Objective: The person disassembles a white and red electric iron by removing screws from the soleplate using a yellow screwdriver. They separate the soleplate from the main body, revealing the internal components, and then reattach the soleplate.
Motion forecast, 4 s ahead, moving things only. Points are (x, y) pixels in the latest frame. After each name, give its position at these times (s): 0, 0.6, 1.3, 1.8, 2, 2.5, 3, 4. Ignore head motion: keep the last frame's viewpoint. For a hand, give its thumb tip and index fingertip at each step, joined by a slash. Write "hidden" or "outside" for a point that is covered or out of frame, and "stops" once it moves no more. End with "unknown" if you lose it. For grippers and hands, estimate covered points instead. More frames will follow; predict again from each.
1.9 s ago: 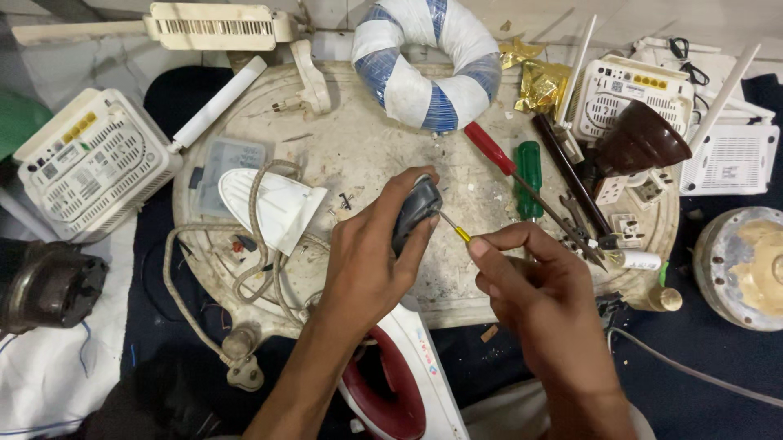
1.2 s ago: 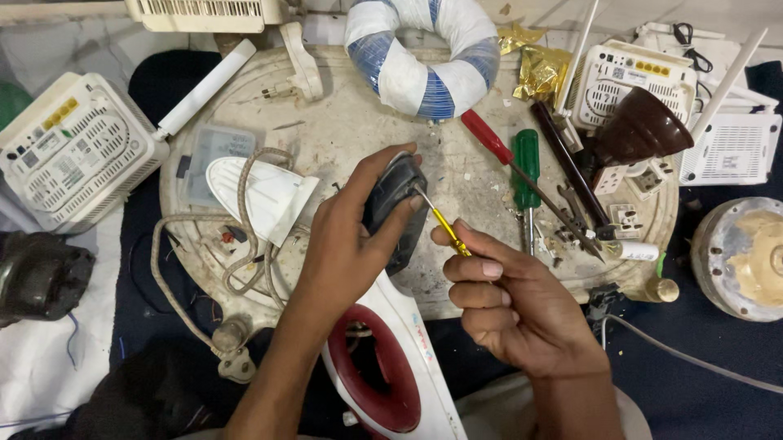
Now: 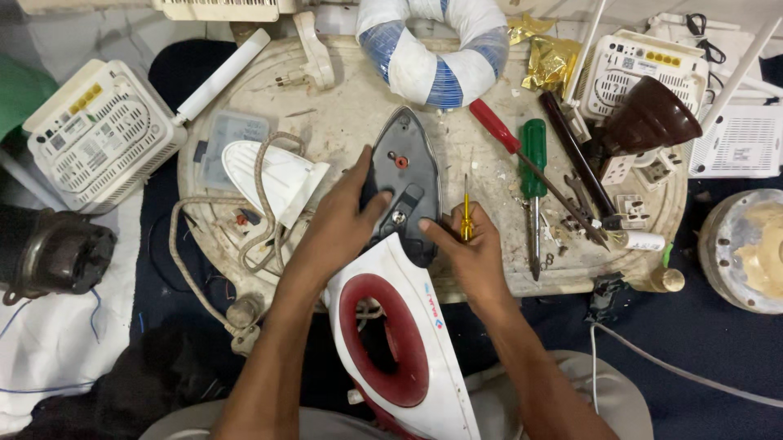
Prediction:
white and red iron body: (394, 336) (411, 329) (421, 319) (408, 309) (409, 311) (402, 326) (399, 334) (399, 333)
dark grey iron soleplate: (401, 181) (413, 190) (413, 190) (410, 184) (409, 188) (416, 198) (409, 201) (423, 195)
yellow screwdriver: (466, 218) (458, 221) (455, 241) (448, 251) (449, 250) (439, 257) (439, 251) (454, 245)
small black screw: (347, 174) (347, 174) (347, 174) (347, 174) (347, 174) (347, 174) (366, 187) (413, 218)
left hand: (388, 196)/(366, 143) (379, 233)/(371, 226) (381, 263)/(375, 256) (311, 201)/(309, 190) (330, 202)/(335, 186) (335, 199)/(338, 188) (336, 194)/(337, 189) (400, 215)/(408, 205)
right hand: (424, 224)/(455, 229) (427, 235)/(439, 225) (436, 251)/(426, 258) (424, 268)/(422, 254) (423, 267)/(425, 249) (414, 276)/(416, 268) (415, 264)/(415, 269) (440, 250)/(435, 261)

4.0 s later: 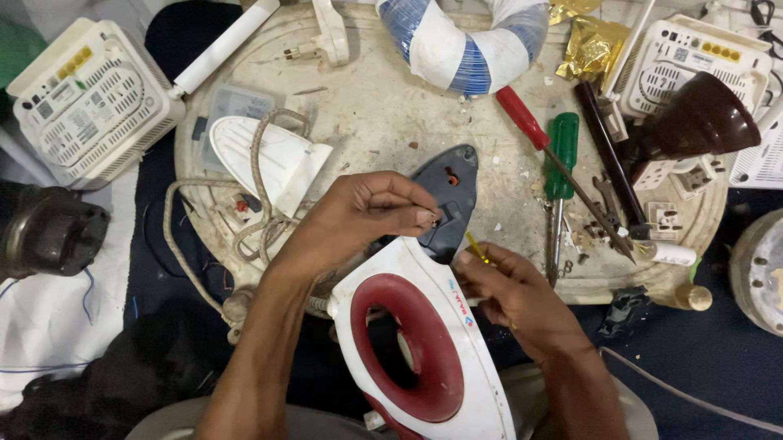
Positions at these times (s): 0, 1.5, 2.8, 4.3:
white and red iron body: (414, 342) (424, 314) (315, 182) (314, 189)
dark grey iron soleplate: (445, 193) (446, 201) (430, 180) (417, 183)
yellow screwdriver: (476, 249) (521, 223) (454, 237) (418, 232)
left hand: (423, 218)/(430, 205) outside/(556, 380) (419, 256)/(421, 227) (382, 264)/(380, 255)
right hand: (460, 254)/(453, 265) (503, 228)/(498, 223) (433, 249)/(431, 240) (394, 244)/(398, 242)

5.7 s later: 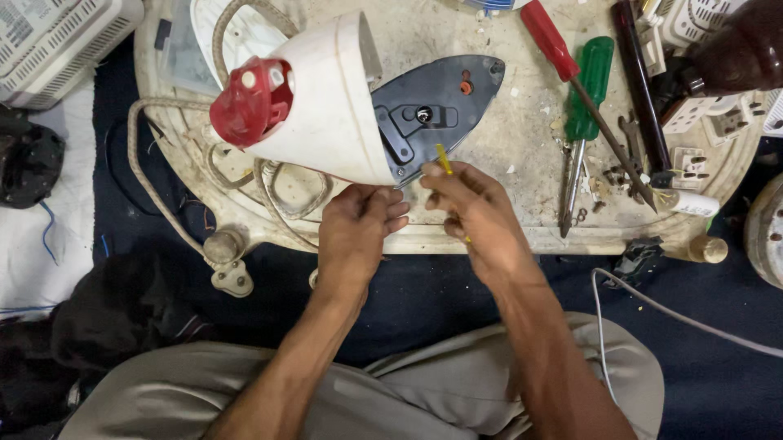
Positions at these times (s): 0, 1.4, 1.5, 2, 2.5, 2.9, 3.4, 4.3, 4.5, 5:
white and red iron body: (312, 104) (293, 98) stops
dark grey iron soleplate: (434, 112) (472, 83) (473, 85) (490, 76) (486, 79) (435, 73) (443, 72) (464, 79) (471, 84) (467, 84)
left hand: (382, 193)/(396, 188) (441, 142)/(454, 103) (437, 138)/(446, 111) (427, 117)/(434, 79) (430, 116)/(427, 75) (431, 130)/(433, 99) (416, 161)/(433, 141) (437, 155)/(450, 142) (370, 184)/(396, 163) (400, 166)/(413, 143)
right hand: (433, 176)/(428, 178) (433, 175)/(426, 158) (435, 175)/(425, 155) (431, 171)/(434, 172) (430, 168)/(435, 167) (430, 170)/(432, 160) (425, 175)/(429, 160) (436, 172)/(441, 173) (422, 168)/(425, 152) (432, 162)/(433, 125)

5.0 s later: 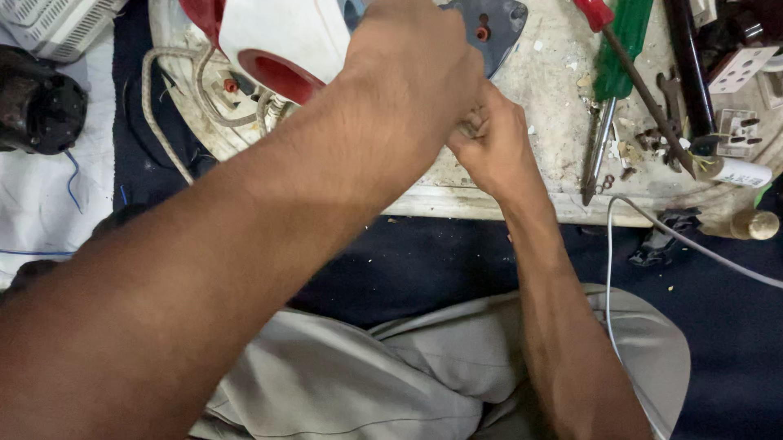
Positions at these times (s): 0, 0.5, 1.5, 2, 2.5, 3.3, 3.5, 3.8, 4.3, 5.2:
dark grey iron soleplate: (483, 34) (481, 35) (480, 34) (469, 36) (453, 38) (451, 32) (458, 33) (455, 32) (466, 35) (457, 38)
left hand: (402, 122)/(418, 98) (394, 130)/(406, 104) (382, 130)/(398, 105) (420, 120)/(427, 110) (433, 144)/(430, 133) (422, 134)/(419, 125) (394, 136)/(402, 115) (437, 135)/(435, 127) (419, 130)/(420, 109) (406, 139)/(408, 114)
right hand: (441, 123)/(444, 82) (430, 124)/(434, 96) (426, 130)/(422, 111) (427, 136)/(435, 125) (428, 132)/(429, 112) (430, 121)/(426, 100) (423, 129)/(419, 104) (417, 134)/(429, 89) (413, 136)/(418, 103) (417, 133)/(415, 102)

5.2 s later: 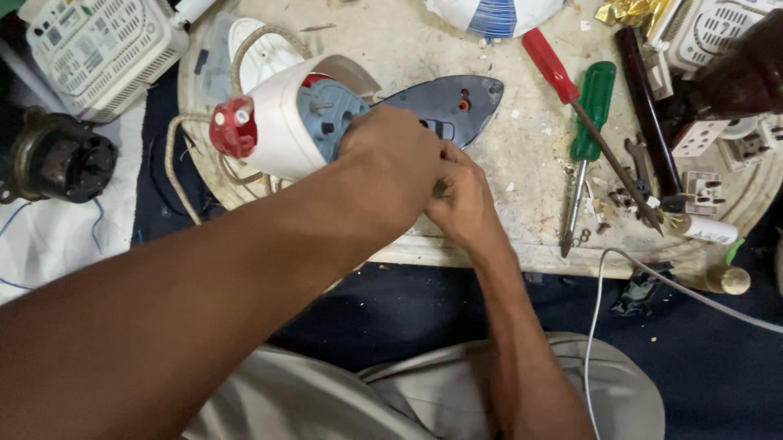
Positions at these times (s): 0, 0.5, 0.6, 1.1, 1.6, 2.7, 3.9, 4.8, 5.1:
white and red iron body: (288, 119) (288, 119) (288, 119) (288, 119) (288, 119) (288, 119) (288, 119) (263, 103) (224, 211)
dark grey iron soleplate: (443, 110) (435, 112) (431, 114) (448, 114) (431, 118) (427, 109) (436, 135) (449, 104) (402, 150)
yellow screwdriver: hidden hidden hidden hidden hidden hidden (371, 267) (373, 254) (387, 244)
left hand: (399, 194)/(402, 173) (399, 201)/(404, 196) (405, 204)/(410, 203) (404, 186)/(399, 168) (423, 215)/(430, 203) (430, 196)/(435, 190) (369, 225)/(375, 216) (355, 184)/(369, 174) (356, 190)/(375, 184)
right hand: (410, 188)/(408, 162) (414, 194)/(416, 152) (405, 196)/(412, 154) (408, 190)/(409, 169) (402, 192)/(412, 150) (407, 200)/(415, 152) (450, 140)/(471, 140) (421, 153)/(497, 94) (390, 189)/(453, 125)

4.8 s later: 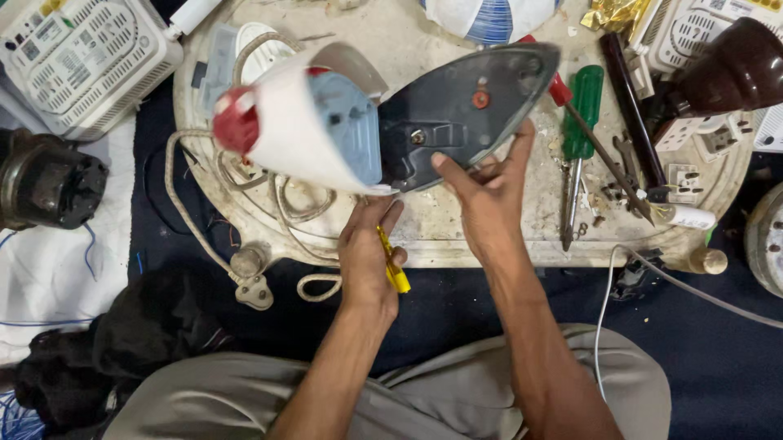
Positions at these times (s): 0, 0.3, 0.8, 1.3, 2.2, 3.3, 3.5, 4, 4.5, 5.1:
white and red iron body: (303, 122) (274, 231) (280, 244) (286, 227) (286, 216) (369, 187) (347, 169) (296, 114) (316, 74) (223, 140)
dark grey iron soleplate: (462, 116) (432, 163) (380, 232) (421, 209) (402, 227) (504, 159) (497, 158) (525, 113) (516, 106) (489, 87)
yellow screwdriver: (393, 262) (403, 251) (406, 255) (409, 259) hidden (353, 228) (335, 219) outside (292, 202) hidden
left hand: (373, 195)/(382, 184) (370, 200)/(387, 193) (420, 233)/(428, 205) (371, 194)/(400, 197) (368, 202)/(401, 185) (384, 260)/(343, 194) (326, 215)/(318, 183) (426, 278)/(391, 300) (356, 159)/(329, 143) (353, 195)/(324, 184)
right hand: (438, 163)/(506, 106) (418, 200)/(483, 138) (376, 269)/(390, 227) (414, 237)/(471, 155) (396, 298)/(403, 246) (534, 153)/(529, 141) (550, 153)/(530, 140) (599, 125)/(567, 107) (602, 114)/(574, 94) (555, 96)/(530, 82)

